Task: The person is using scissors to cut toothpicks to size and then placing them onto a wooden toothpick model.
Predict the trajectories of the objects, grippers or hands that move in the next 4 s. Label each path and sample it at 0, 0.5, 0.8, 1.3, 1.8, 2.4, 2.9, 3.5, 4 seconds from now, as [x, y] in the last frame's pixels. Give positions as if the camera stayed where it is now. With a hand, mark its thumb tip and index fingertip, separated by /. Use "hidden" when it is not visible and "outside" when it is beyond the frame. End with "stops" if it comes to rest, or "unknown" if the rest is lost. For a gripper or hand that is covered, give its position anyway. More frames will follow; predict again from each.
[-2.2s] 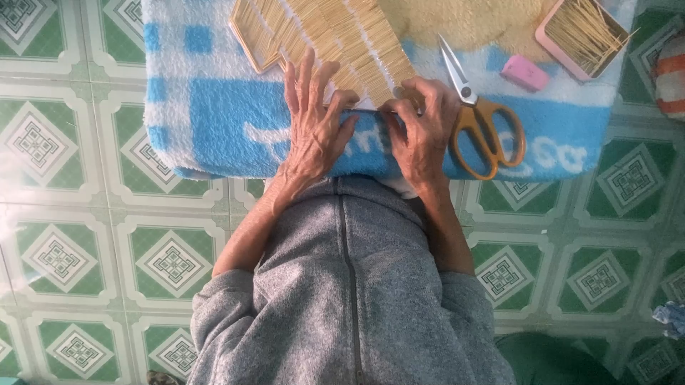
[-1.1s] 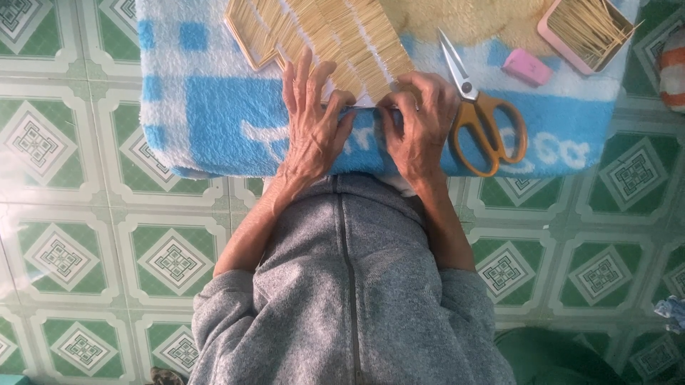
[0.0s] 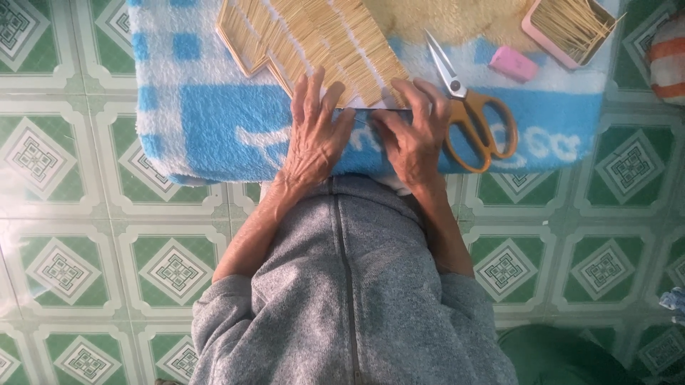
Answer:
wooden toothpick: [366, 109] [361, 109] [357, 108] [356, 106] [353, 106] [354, 105] [351, 105] [354, 106] [348, 100]
left hand: [346, 119]/[354, 110] [361, 118]/[349, 87] [349, 116]/[343, 99] [343, 113]/[341, 103] [347, 115]/[349, 106] [347, 115]/[348, 107] [342, 115]/[350, 105] [340, 119]/[353, 102] [340, 110]/[351, 96]
right hand: [367, 115]/[373, 114] [371, 114]/[379, 117] [364, 106]/[377, 110] [364, 102]/[376, 110] [363, 102]/[372, 108] [359, 102]/[371, 101] [360, 100]/[372, 97] [361, 103]/[374, 93] [577, 27]/[581, 29]

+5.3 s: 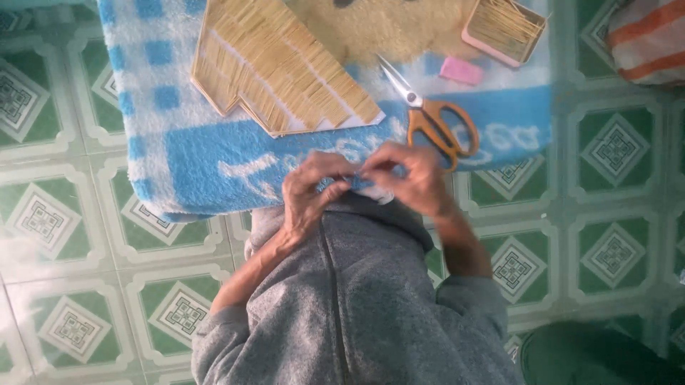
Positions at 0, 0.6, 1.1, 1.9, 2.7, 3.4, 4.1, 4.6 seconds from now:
orange-handled scissors: [425, 114] [425, 114] [422, 112] [368, 178] [423, 107] [413, 98] stops
small pink block: [461, 71] [461, 71] [461, 71] [461, 71] [461, 71] [371, 121] [377, 132] [359, 167]
wooden toothpick: [356, 174] [321, 177] [325, 166] [325, 167] [327, 162] [336, 170] stops
left hand: [351, 180]/[352, 168] [308, 167]/[315, 167] [329, 171]/[328, 156] [331, 171]/[329, 166] [329, 166]/[324, 157] [341, 178]/[337, 171] [340, 182]/[337, 175] [339, 189]/[337, 183]
right hand: [365, 176]/[364, 171] [422, 121]/[434, 108] [423, 139]/[443, 119] [363, 196]/[379, 167] [415, 128]/[441, 116] [378, 124]/[374, 112] [375, 144]/[380, 118] [373, 175]/[368, 163]

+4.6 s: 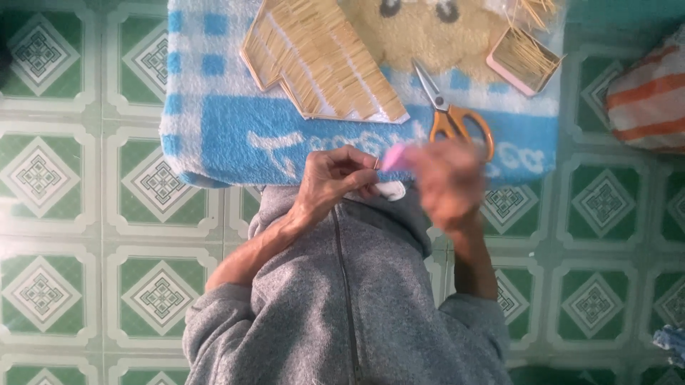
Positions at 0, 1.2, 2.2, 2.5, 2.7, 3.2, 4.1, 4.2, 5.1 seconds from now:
small pink block: [398, 158] [464, 78] stops
wooden toothpick: [377, 161] [370, 138] [351, 108] stops
left hand: [375, 176]/[373, 171] [366, 138]/[357, 136] [341, 113]/[338, 104] [342, 113]/[337, 104] [344, 113]/[341, 104] [342, 107]/[343, 106] [341, 110]/[343, 104] [340, 112]/[344, 104] [342, 119]/[342, 103]
right hand: [415, 166]/[413, 153] [375, 141]/[377, 133] [363, 103]/[367, 108] [365, 105]/[367, 107] [364, 106]/[366, 105] [366, 102]/[368, 104] [368, 99]/[369, 103] [367, 100]/[369, 102] [363, 104]/[367, 108]

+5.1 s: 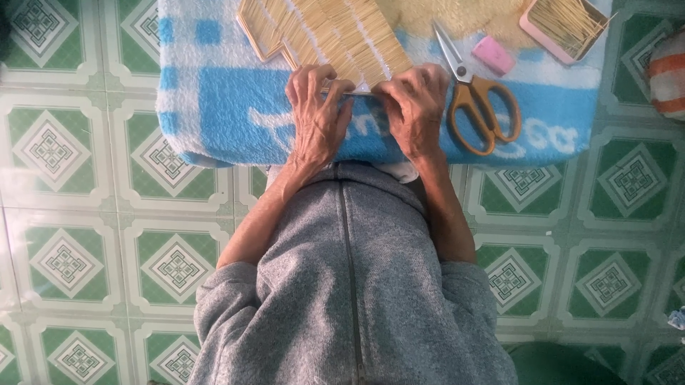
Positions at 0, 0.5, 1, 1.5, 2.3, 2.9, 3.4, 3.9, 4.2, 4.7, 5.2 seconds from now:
left hand: [352, 104]/[352, 87] [351, 103]/[349, 87] [350, 100]/[348, 88] [350, 100]/[350, 90] [351, 99]/[352, 92] [349, 106]/[357, 96] [347, 99]/[352, 92] [339, 98]/[348, 89] [344, 97]/[351, 87] [340, 99]/[349, 87] [313, 99]/[319, 85]
right hand: [375, 87]/[380, 91] [371, 89]/[375, 92] [369, 90]/[375, 92] [368, 94]/[378, 90] [388, 97]/[393, 95] [389, 96]/[392, 95] [389, 98]/[392, 97] [547, 50]/[548, 51] [559, 25]/[560, 28] [553, 26]/[549, 30] [575, 13]/[579, 23]

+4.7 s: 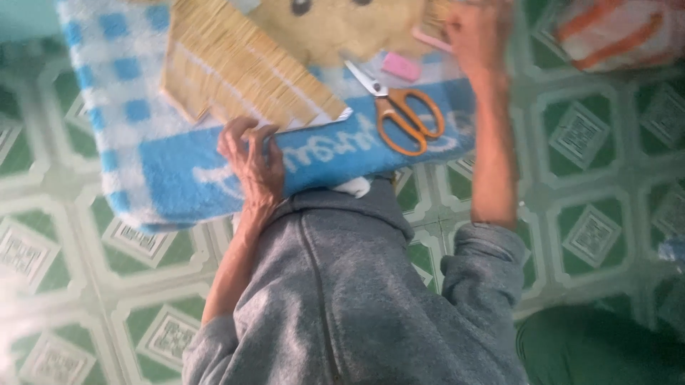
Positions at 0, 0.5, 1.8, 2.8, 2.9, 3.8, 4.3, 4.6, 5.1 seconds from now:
wooden toothpick: hidden hidden [333, 180] [204, 115] [203, 115] [201, 114] [202, 114] [203, 115] [208, 114]
left hand: [274, 140]/[276, 129] [246, 147]/[245, 135] [322, 187]/[322, 181] [196, 120]/[185, 119] [205, 120]/[187, 118] [206, 118]/[198, 116] [205, 117]/[198, 116] [206, 118]/[198, 118] [209, 124]/[204, 122]
right hand: [449, 26]/[447, 30] [464, 11]/[470, 18] [342, 169]/[343, 165] [212, 110]/[218, 106] [213, 111]/[211, 112] [209, 113]/[205, 114] [206, 114]/[206, 117] [208, 114]/[206, 116] [212, 108]/[210, 109]

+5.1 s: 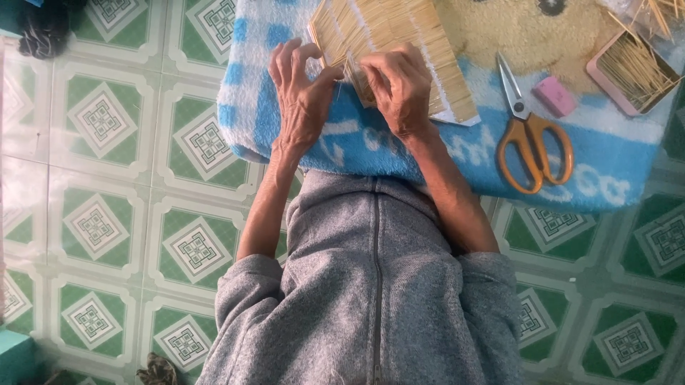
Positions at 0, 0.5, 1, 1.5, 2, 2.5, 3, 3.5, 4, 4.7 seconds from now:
wooden toothpick: [350, 66] [366, 69] [376, 71] [385, 66] [381, 67] [366, 71] [363, 71] [363, 74] [365, 69] [379, 79]
left hand: [340, 75]/[339, 71] [353, 91]/[352, 84] [353, 86]/[356, 84] [367, 93]/[370, 83] [366, 83]/[368, 80] [357, 78]/[350, 71] [357, 75]/[350, 73] [357, 77]/[356, 71] [354, 68]/[350, 68] [338, 114]/[338, 110]
right hand: [361, 63]/[363, 63] [371, 64]/[377, 69] [380, 68]/[384, 69] [388, 62]/[393, 64] [385, 62]/[390, 63] [377, 65]/[381, 68] [375, 67]/[379, 72] [370, 71]/[375, 74] [379, 69]/[381, 73] [382, 78]/[387, 78]

